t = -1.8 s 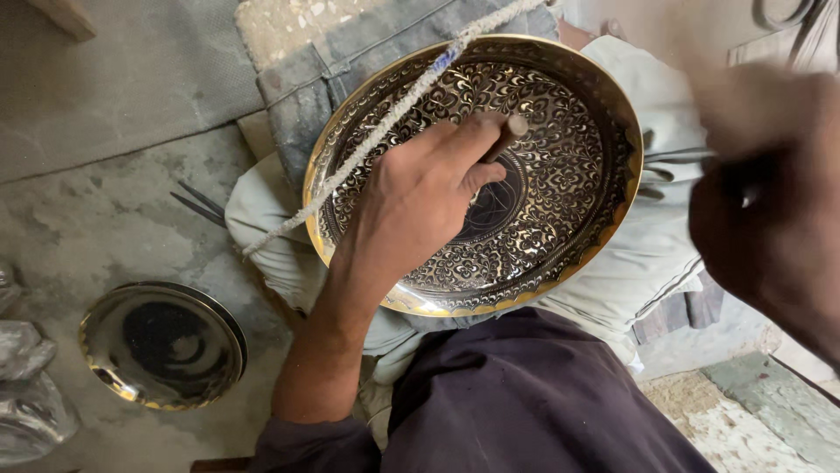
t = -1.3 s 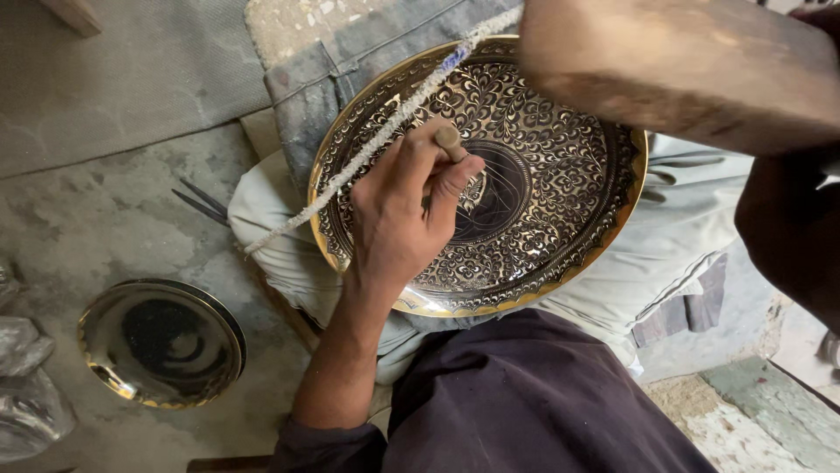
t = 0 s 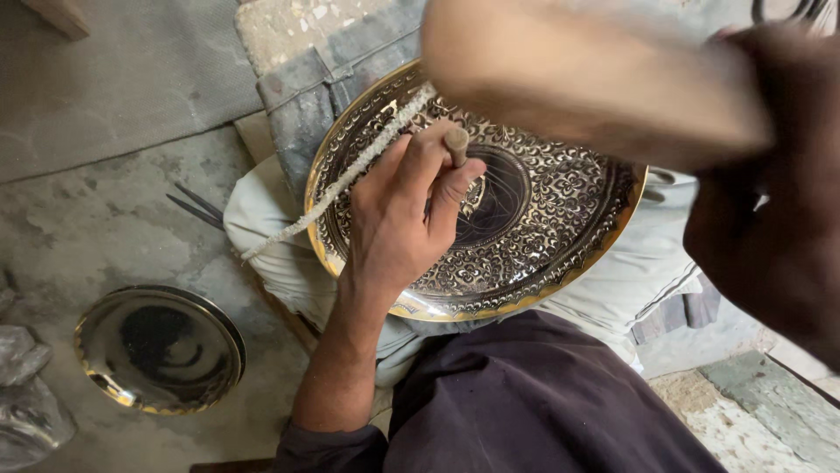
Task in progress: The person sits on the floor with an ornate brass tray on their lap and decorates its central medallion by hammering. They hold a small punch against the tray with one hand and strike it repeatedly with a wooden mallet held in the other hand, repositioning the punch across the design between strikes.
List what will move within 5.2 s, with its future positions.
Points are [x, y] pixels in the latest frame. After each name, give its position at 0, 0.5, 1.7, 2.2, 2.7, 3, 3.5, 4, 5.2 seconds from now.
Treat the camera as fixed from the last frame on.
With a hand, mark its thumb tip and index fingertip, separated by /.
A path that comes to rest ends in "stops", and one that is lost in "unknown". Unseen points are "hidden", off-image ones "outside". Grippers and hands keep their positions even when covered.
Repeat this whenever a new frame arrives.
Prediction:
wooden mallet stick: [682, 99] [674, 124] [698, 114] [712, 88] [674, 74] [659, 107] [673, 69] [820, 77] [760, 221]
small engraving punch: [457, 148] [461, 161] hidden [435, 155] [444, 147] [453, 160] [454, 146] [357, 249] [348, 285]
left hand: [476, 165]/[458, 136] [479, 169]/[455, 151] [485, 162]/[461, 145] [465, 164]/[444, 144] [473, 161]/[449, 140] [470, 163]/[447, 135] [474, 162]/[453, 132] [394, 242]/[376, 243] [380, 284]/[357, 262]
right hand: [743, 154]/[709, 59] [743, 129]/[704, 59] [776, 123]/[718, 53] [746, 117]/[695, 59] [744, 121]/[696, 55] [735, 110]/[692, 54] [739, 116]/[683, 63] [743, 157]/[756, 117] [710, 197]/[720, 191]

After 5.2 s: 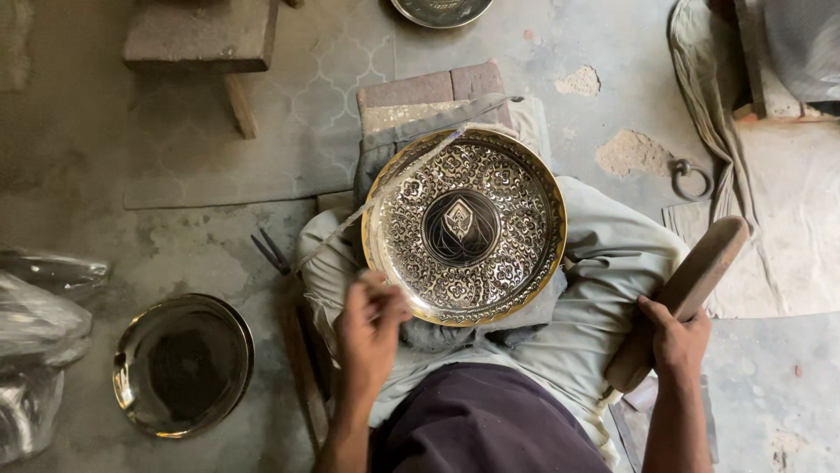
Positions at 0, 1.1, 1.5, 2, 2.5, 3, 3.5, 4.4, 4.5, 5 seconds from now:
wooden mallet stick: [679, 302] [572, 144] [595, 165] [593, 187] [614, 164] [642, 163] [652, 171] [609, 234] [631, 209] [615, 227]
small engraving punch: [377, 292] [465, 197] [470, 205] [482, 206] [485, 203] [491, 206] [495, 212] [492, 226] stops
left hand: [399, 295]/[387, 278] [479, 209]/[469, 198] [484, 211]/[473, 205] [491, 217]/[486, 196] [491, 218]/[489, 194] [490, 221]/[495, 195] [493, 229]/[497, 203] [491, 233]/[498, 214] [490, 234]/[498, 214] [484, 237]/[495, 214]
right hand: [638, 281]/[649, 282] [590, 162]/[582, 112] [600, 169]/[586, 154] [617, 188]/[597, 170] [624, 183]/[610, 165] [611, 192]/[615, 153] [614, 212]/[612, 171] [626, 234]/[609, 218] [620, 222]/[618, 205] [628, 239]/[613, 215]

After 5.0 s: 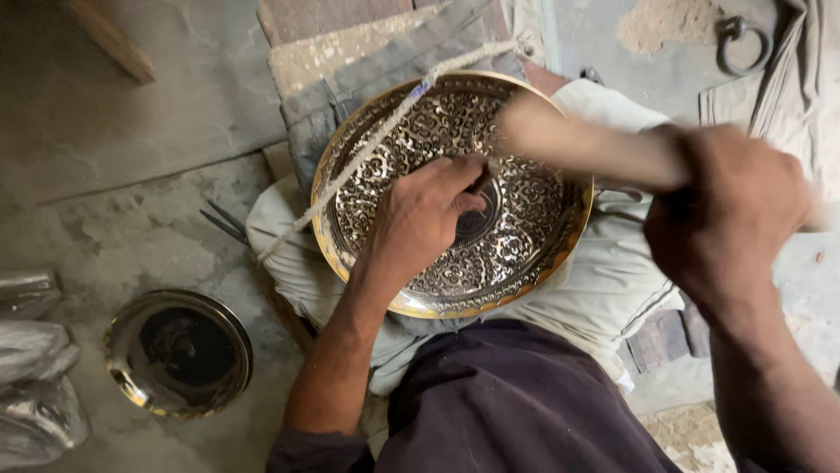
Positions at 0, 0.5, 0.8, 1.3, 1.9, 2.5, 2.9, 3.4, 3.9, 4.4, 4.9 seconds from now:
wooden mallet stick: [656, 160] [645, 167] [655, 160] [627, 144] [668, 83] [618, 46] [527, 80] [517, 69] [500, 65] [473, 74] [457, 87]
small engraving punch: [484, 176] [481, 182] [473, 184] [459, 186] [397, 167] [413, 148] [408, 165] [402, 172] [401, 174] [398, 178] [400, 186]
left hand: [475, 193]/[488, 164] [472, 193]/[487, 163] [477, 202]/[476, 170] [471, 203]/[458, 178] [420, 173]/[401, 163] [431, 163]/[408, 137] [423, 167]/[404, 158] [417, 174]/[405, 172] [421, 176]/[407, 177] [420, 178]/[407, 183] [422, 186]/[410, 189]
right hand: [672, 174]/[654, 144] [678, 182]/[653, 154] [656, 177]/[658, 148] [651, 167]/[635, 125] [699, 143]/[693, 89] [634, 89]/[586, 48] [596, 71]/[546, 39] [581, 63]/[556, 56] [567, 55]/[526, 35] [543, 68]/[502, 49] [534, 65]/[491, 53]

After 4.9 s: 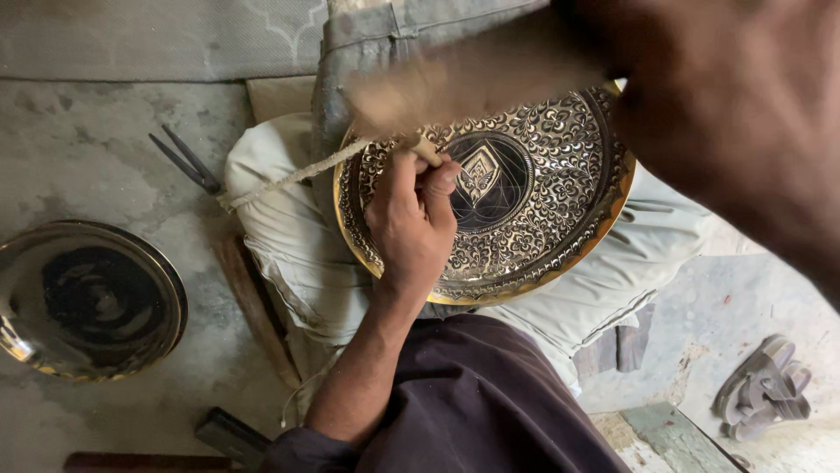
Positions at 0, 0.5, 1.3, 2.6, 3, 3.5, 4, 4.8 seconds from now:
wooden mallet stick: [538, 55] [523, 70] [508, 77] [498, 126] [494, 92] [490, 85] [501, 84] [645, 113]
small engraving punch: [429, 152] [425, 160] [427, 185] [435, 197] [431, 189] [434, 189] [441, 191] [454, 171]
left hand: [454, 157]/[437, 158] [450, 164]/[439, 164] [452, 184]/[440, 184] [458, 191]/[447, 182] [458, 191]/[445, 189] [463, 193]/[450, 191] [468, 196]/[452, 193] [478, 184]/[466, 165]
right hand: [627, 52]/[589, 27] [603, 69]/[589, 62] [605, 96]/[561, 21] [597, 104]/[560, 57] [580, 94]/[545, 33] [588, 110]/[553, 36] [609, 126]/[599, 70] [668, 174]/[674, 89]

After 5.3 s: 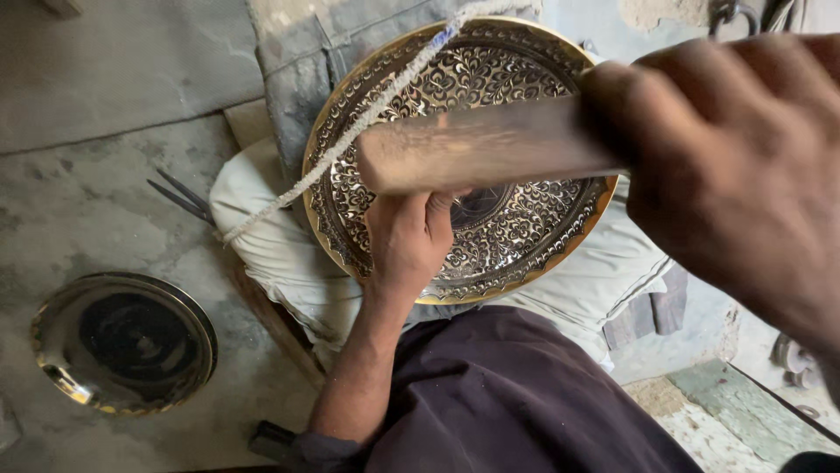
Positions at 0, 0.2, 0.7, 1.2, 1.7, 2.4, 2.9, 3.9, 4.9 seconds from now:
wooden mallet stick: [571, 137] [616, 137] [689, 219] [657, 257] [632, 278] [699, 62] [584, 172] [543, 238] [664, 121]
small engraving punch: [452, 165] [461, 165] [190, 295] [229, 296] [251, 275] [257, 163] [225, 145] [246, 246] [279, 183]
ornate engraved brass tray: [461, 160] [461, 160] [461, 160] [461, 160] [461, 160] [478, 170] [417, 171] [451, 158] [474, 162]
white rope: [373, 113] [373, 113] [373, 113] [373, 113] [373, 113] [379, 62] [388, 69] [339, 83] [353, 77]
left hand: [457, 177]/[450, 164] [471, 169]/[460, 150] [206, 281]/[171, 281] [245, 288]/[215, 279] [272, 272]/[243, 256] [288, 159]/[258, 150] [256, 162]/[234, 149] [274, 249]/[259, 257] [296, 192]/[272, 170]
right hand: [621, 134]/[605, 78] [641, 133]/[624, 105] [644, 231]/[676, 220] [621, 246]/[640, 236] [595, 278]/[611, 255] [623, 78]/outside [538, 201]/[593, 176] [526, 268]/[559, 228] [607, 169]/[654, 126]

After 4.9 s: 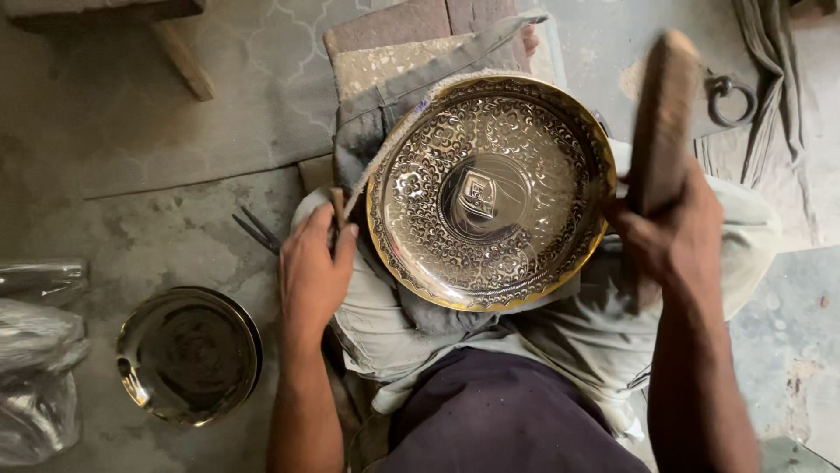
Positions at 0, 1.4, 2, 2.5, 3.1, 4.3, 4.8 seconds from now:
wooden mallet stick: [656, 171] [621, 186] [715, 238] [541, 114] [708, 238] [676, 199] [679, 209]
small engraving punch: [339, 210] [341, 255] [336, 150] [329, 208] [316, 203] [497, 160] [487, 132]
ornate engraved brass tray: [490, 193] [459, 200] [454, 193] [462, 209] [455, 199] stops
white rope: [400, 129] [472, 206] [465, 214] stops
left hand: [350, 218]/[334, 200] [367, 262]/[350, 248] [363, 162]/[346, 142] [343, 220]/[332, 213] [346, 207]/[324, 200] [479, 180]/[499, 146] [481, 161]/[480, 117]
right hand: [612, 211]/[649, 176] [572, 224]/[600, 191] [681, 250]/[700, 231] [445, 171]/[458, 150] [731, 203]/[740, 185] [625, 261]/[664, 215] [633, 269]/[667, 227]

